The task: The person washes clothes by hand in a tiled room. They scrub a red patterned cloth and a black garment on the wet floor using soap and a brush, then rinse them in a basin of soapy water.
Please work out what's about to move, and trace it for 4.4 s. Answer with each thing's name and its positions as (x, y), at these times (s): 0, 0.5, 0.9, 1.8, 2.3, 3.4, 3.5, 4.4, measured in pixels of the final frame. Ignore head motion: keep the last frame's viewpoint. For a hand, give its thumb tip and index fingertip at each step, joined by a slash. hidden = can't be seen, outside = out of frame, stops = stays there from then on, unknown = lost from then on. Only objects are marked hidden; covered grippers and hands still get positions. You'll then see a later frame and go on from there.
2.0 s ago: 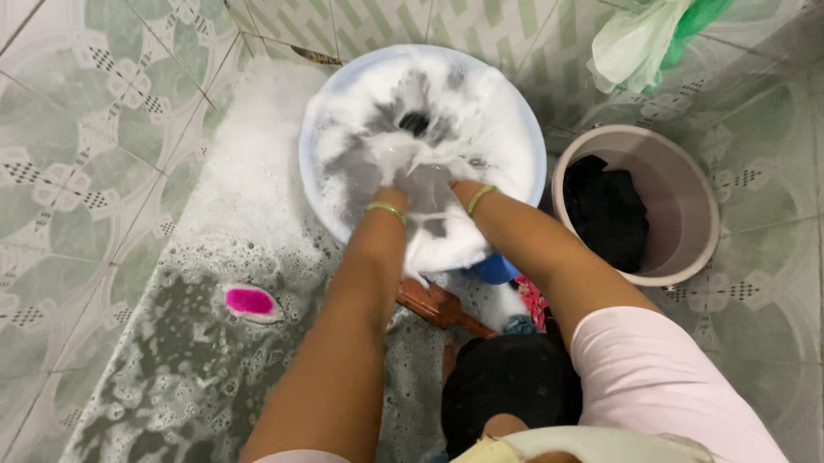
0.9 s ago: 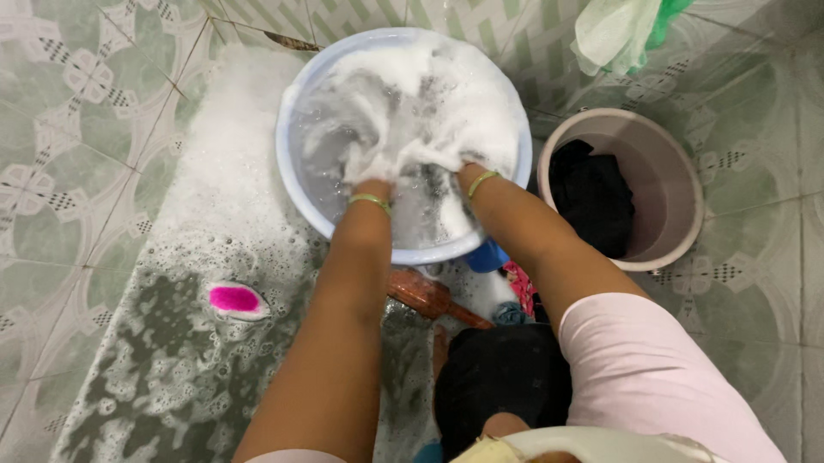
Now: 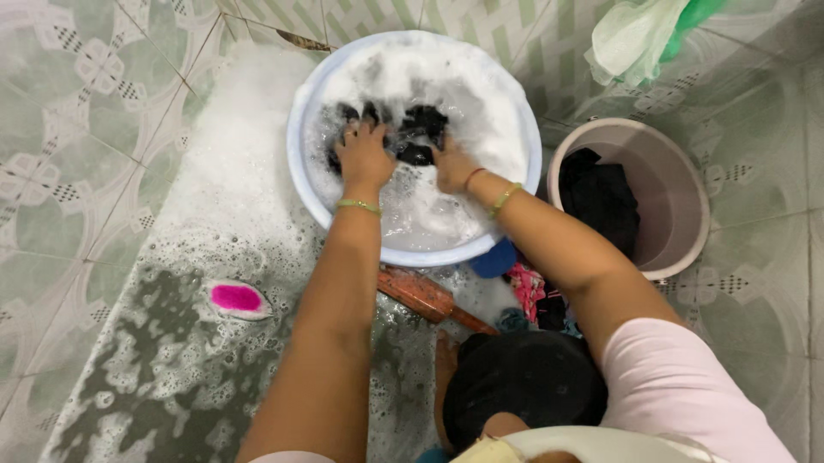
left hand: (388, 156)/(384, 129) (402, 174)/(393, 156) (359, 121)/(344, 110) (359, 125)/(340, 109) (319, 112)/(317, 98) (313, 122)/(327, 109) (310, 115)/(329, 100) (380, 206)/(383, 190)
right hand: (444, 176)/(430, 139) (445, 197)/(433, 191) (462, 118)/(455, 100) (435, 133)/(432, 102) (466, 113)/(436, 84) (468, 106)/(445, 101) (473, 105)/(444, 70) (438, 198)/(436, 191)

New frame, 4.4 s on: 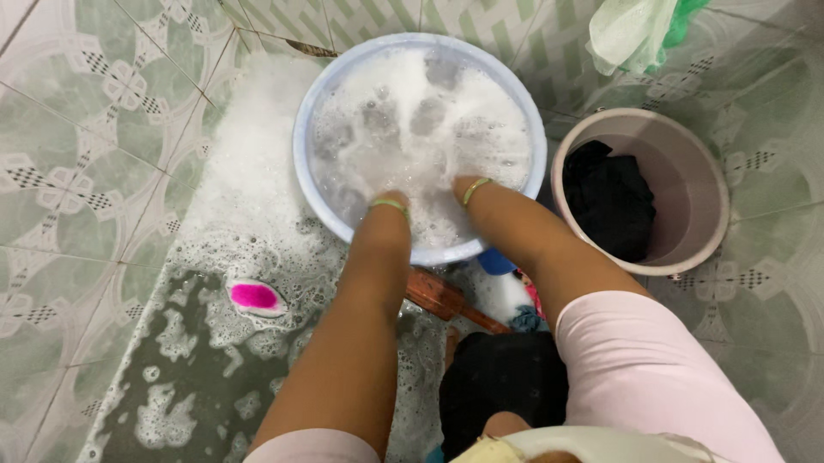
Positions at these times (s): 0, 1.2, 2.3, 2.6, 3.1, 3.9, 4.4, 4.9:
small black garment: hidden (102, 426) (213, 394) (254, 439) (216, 396) outside hidden hidden
left hand: (397, 201)/(401, 186) outside (231, 458)/(175, 419) outside/(243, 458) (161, 399)/(195, 385) (116, 458)/(123, 441) (172, 455)/(153, 453) (324, 387)/(308, 368)
right hand: (457, 194)/(455, 186) (327, 253)/(319, 240) (290, 317)/(257, 333) (250, 347)/(194, 400) (206, 387)/(207, 370) (251, 341)/(263, 332) (300, 344)/(307, 326) (353, 279)/(332, 261)

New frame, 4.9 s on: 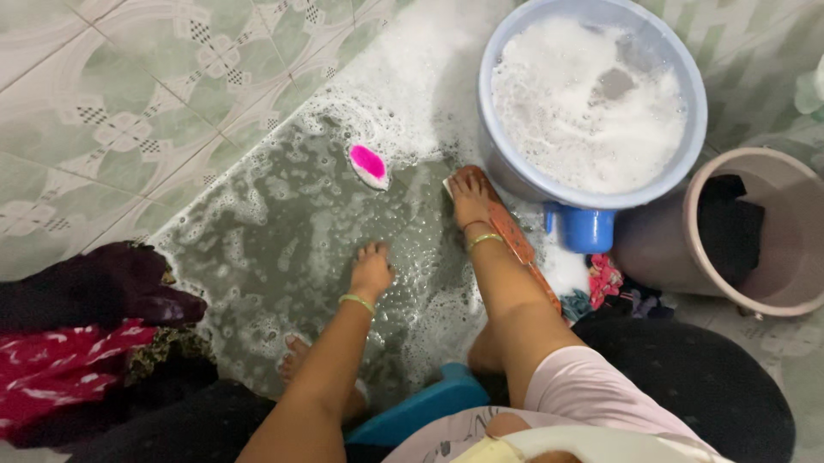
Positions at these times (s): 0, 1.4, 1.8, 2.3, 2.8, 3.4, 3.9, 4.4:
large black garment: (729, 229) (729, 229) (729, 229) (729, 229) (729, 229) (729, 229) (723, 206) (752, 192)
pink and white scrub brush: (368, 165) (368, 165) (377, 152) (393, 156) (541, 216) (579, 284) stops
white soap bar: (449, 186) (413, 177) hidden hidden hidden hidden hidden hidden
left hand: (393, 269)/(385, 248) (386, 251)/(374, 202) (388, 240)/(379, 195) (392, 240)/(382, 188) (383, 237)/(373, 186) (381, 238)/(372, 184) (380, 235)/(370, 185) (378, 238)/(370, 195)
right hand: (456, 199)/(449, 174) (397, 178)/(412, 159) (375, 166)/(396, 150) (391, 183)/(405, 155) (537, 247)/(546, 208) (572, 276)/(580, 267) (698, 220)/(733, 213) (777, 186)/(822, 176)

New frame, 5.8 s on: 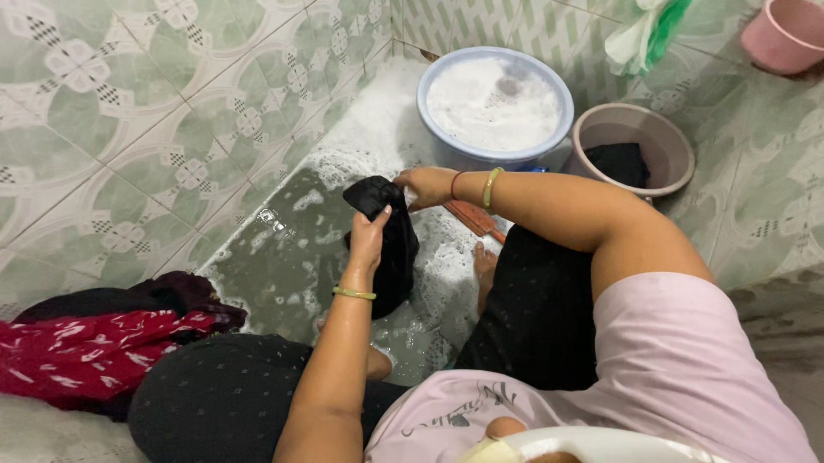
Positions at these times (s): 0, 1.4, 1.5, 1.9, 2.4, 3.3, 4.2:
large black garment: (386, 244) (414, 234) (410, 238) (402, 197) (403, 225) (399, 225) (402, 182)
white soap bar: hidden (415, 191) (409, 199) (433, 109) (423, 171) (448, 143) (427, 119)
left hand: (390, 209)/(387, 200) (399, 199)/(396, 195) (398, 203)/(391, 193) (372, 226)/(360, 225) (390, 199)/(387, 191) (361, 198)/(355, 194) (372, 243)/(361, 227)
right hand: (412, 214)/(396, 194) (418, 213)/(395, 188) (407, 213)/(397, 199) (413, 119)/(410, 116) (418, 197)/(400, 174) (442, 163)/(431, 150) (401, 128)/(403, 125)

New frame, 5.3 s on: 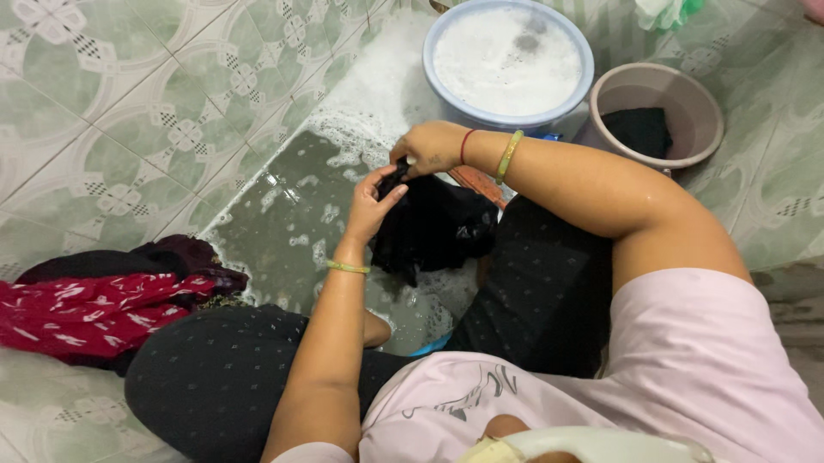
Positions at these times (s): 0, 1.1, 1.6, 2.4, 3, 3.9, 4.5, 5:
large black garment: (431, 225) (416, 226) (411, 198) (356, 190) (342, 160) (342, 169) (343, 175) (340, 177)
white soap bar: (411, 159) (407, 176) (429, 110) hidden hidden (398, 184) (398, 184) (377, 163)
left hand: (404, 187)/(396, 171) (401, 179)/(400, 168) (367, 199)/(356, 197) (255, 102)/(230, 86) (250, 224)/(241, 194) (381, 240)/(373, 221) (393, 257)/(394, 233) (392, 264)/(400, 234)
right hand: (408, 178)/(399, 167) (413, 192)/(388, 173) (416, 145)/(411, 126) (447, 71)/(450, 64) (463, 140)/(441, 139) (403, 169)/(390, 153) (448, 92)/(448, 82) (384, 154)/(370, 146)

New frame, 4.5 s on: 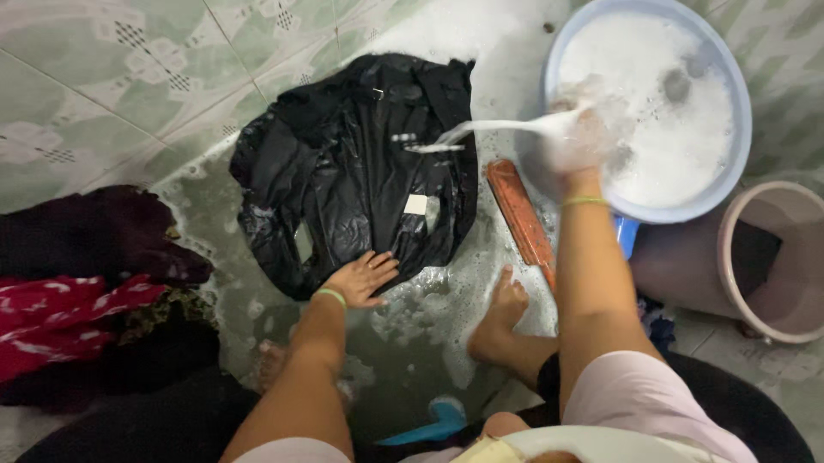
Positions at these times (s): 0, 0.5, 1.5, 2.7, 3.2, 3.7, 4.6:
white soap bar: (416, 205) (407, 163) (376, 178) (425, 161) (382, 226) (369, 224) (320, 253)
left hand: (385, 305)/(396, 272) (381, 319)/(405, 286) (382, 314)/(404, 283) (382, 313)/(403, 282) (382, 312)/(401, 281) stops
right hand: (545, 126)/(552, 111) (422, 163)/(408, 144) (386, 187)/(377, 166) (404, 173)/(414, 159) (372, 188)/(389, 157) (372, 216)/(374, 187) (337, 222)/(317, 201)

